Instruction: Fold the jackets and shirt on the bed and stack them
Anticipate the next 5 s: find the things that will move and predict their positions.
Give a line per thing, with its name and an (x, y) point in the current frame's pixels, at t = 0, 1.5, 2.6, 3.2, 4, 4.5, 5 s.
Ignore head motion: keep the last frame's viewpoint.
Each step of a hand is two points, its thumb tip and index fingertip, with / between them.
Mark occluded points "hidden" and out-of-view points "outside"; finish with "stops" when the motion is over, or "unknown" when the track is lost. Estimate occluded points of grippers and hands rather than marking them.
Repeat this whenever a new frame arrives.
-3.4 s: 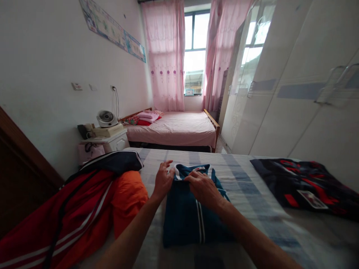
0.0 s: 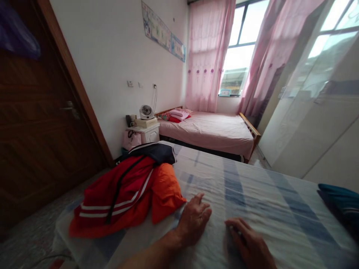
red, white and navy jacket: (123, 183) (124, 184) (136, 181) (140, 170) (257, 266) (253, 248) outside
left hand: (209, 210)/(211, 207) (155, 154)/(152, 150) (141, 161)/(139, 161) (114, 78)/(132, 82) (188, 201)/(190, 199) (195, 195)/(194, 193) (179, 159)/(179, 158)
right hand: (231, 230)/(225, 227) (235, 236)/(227, 237) (234, 236)/(227, 238) (233, 235)/(225, 234) unknown

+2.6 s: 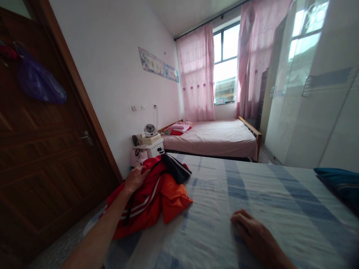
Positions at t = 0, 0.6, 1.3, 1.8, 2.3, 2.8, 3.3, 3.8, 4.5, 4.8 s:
red, white and navy jacket: (147, 187) (150, 164) (255, 242) (255, 232) (271, 228) outside (275, 263) outside outside outside
left hand: (150, 169)/(148, 170) (129, 111)/(139, 111) (191, 195)/(194, 195) (199, 193)/(198, 192) (178, 160)/(179, 159) (231, 249)/(237, 235) (252, 248)/(258, 246) (293, 244)/(293, 245) (178, 186)/(177, 176) outside

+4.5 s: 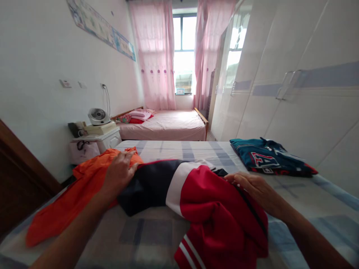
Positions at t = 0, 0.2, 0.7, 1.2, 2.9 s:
red, white and navy jacket: (205, 205) (202, 208) (200, 202) (210, 191) (204, 171)
left hand: (139, 162)/(138, 154) (170, 223)/(171, 222) (183, 191)/(185, 191) (168, 151)/(168, 149) (130, 111)/(127, 110)
right hand: (235, 176)/(225, 180) (228, 169)/(224, 166) (213, 179)/(211, 174) unknown

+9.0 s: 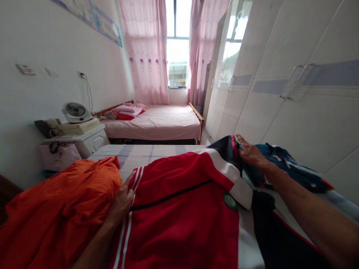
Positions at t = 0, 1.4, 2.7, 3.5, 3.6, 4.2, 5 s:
red, white and navy jacket: (191, 209) (191, 150) (193, 193) (191, 193) (192, 193) (192, 195) (189, 192)
left hand: (132, 188)/(134, 173) (130, 120)/(126, 114) (137, 195)/(133, 180) (144, 169)/(142, 167) (145, 168)/(142, 168) (133, 168)/(133, 169) (160, 201)/(165, 193)
right hand: (237, 147)/(236, 137) (241, 108)/(239, 109) (267, 200)/(258, 194) (223, 170)/(221, 163) (217, 171)/(215, 167) (217, 173)/(215, 168) (230, 165)/(231, 164)

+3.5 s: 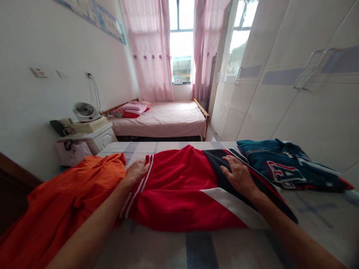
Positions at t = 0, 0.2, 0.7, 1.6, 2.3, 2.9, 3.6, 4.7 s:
left hand: (147, 165)/(145, 163) (149, 164)/(145, 164) (136, 164)/(137, 165) (162, 196)/(167, 187) (191, 189)/(192, 176) (184, 153)/(186, 151) (178, 178)/(179, 172) (139, 186)/(136, 178)
right hand: (226, 166)/(224, 159) (220, 167)/(218, 162) (220, 169)/(218, 164) (234, 161)/(236, 159) (207, 203)/(199, 202) (232, 167)/(229, 158) (248, 206)/(242, 201) (266, 204)/(268, 203)

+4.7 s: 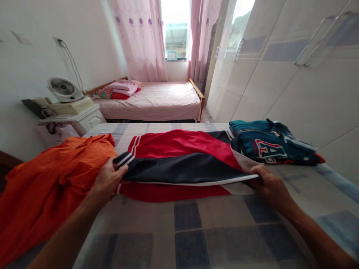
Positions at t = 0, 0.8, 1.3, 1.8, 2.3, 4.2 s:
red, white and navy jacket: (182, 164) (186, 166) (185, 166) (183, 168) (183, 165) (189, 172)
left hand: (129, 165)/(126, 157) (172, 163)/(173, 155) (181, 175)/(182, 163) (143, 135)/(147, 134) (141, 133)/(141, 132) (158, 154)/(157, 147)
right hand: (250, 178)/(252, 177) (229, 151)/(228, 147) (229, 138)/(228, 140) (221, 132)/(218, 129) (222, 131)/(221, 133) (217, 138)/(218, 141)

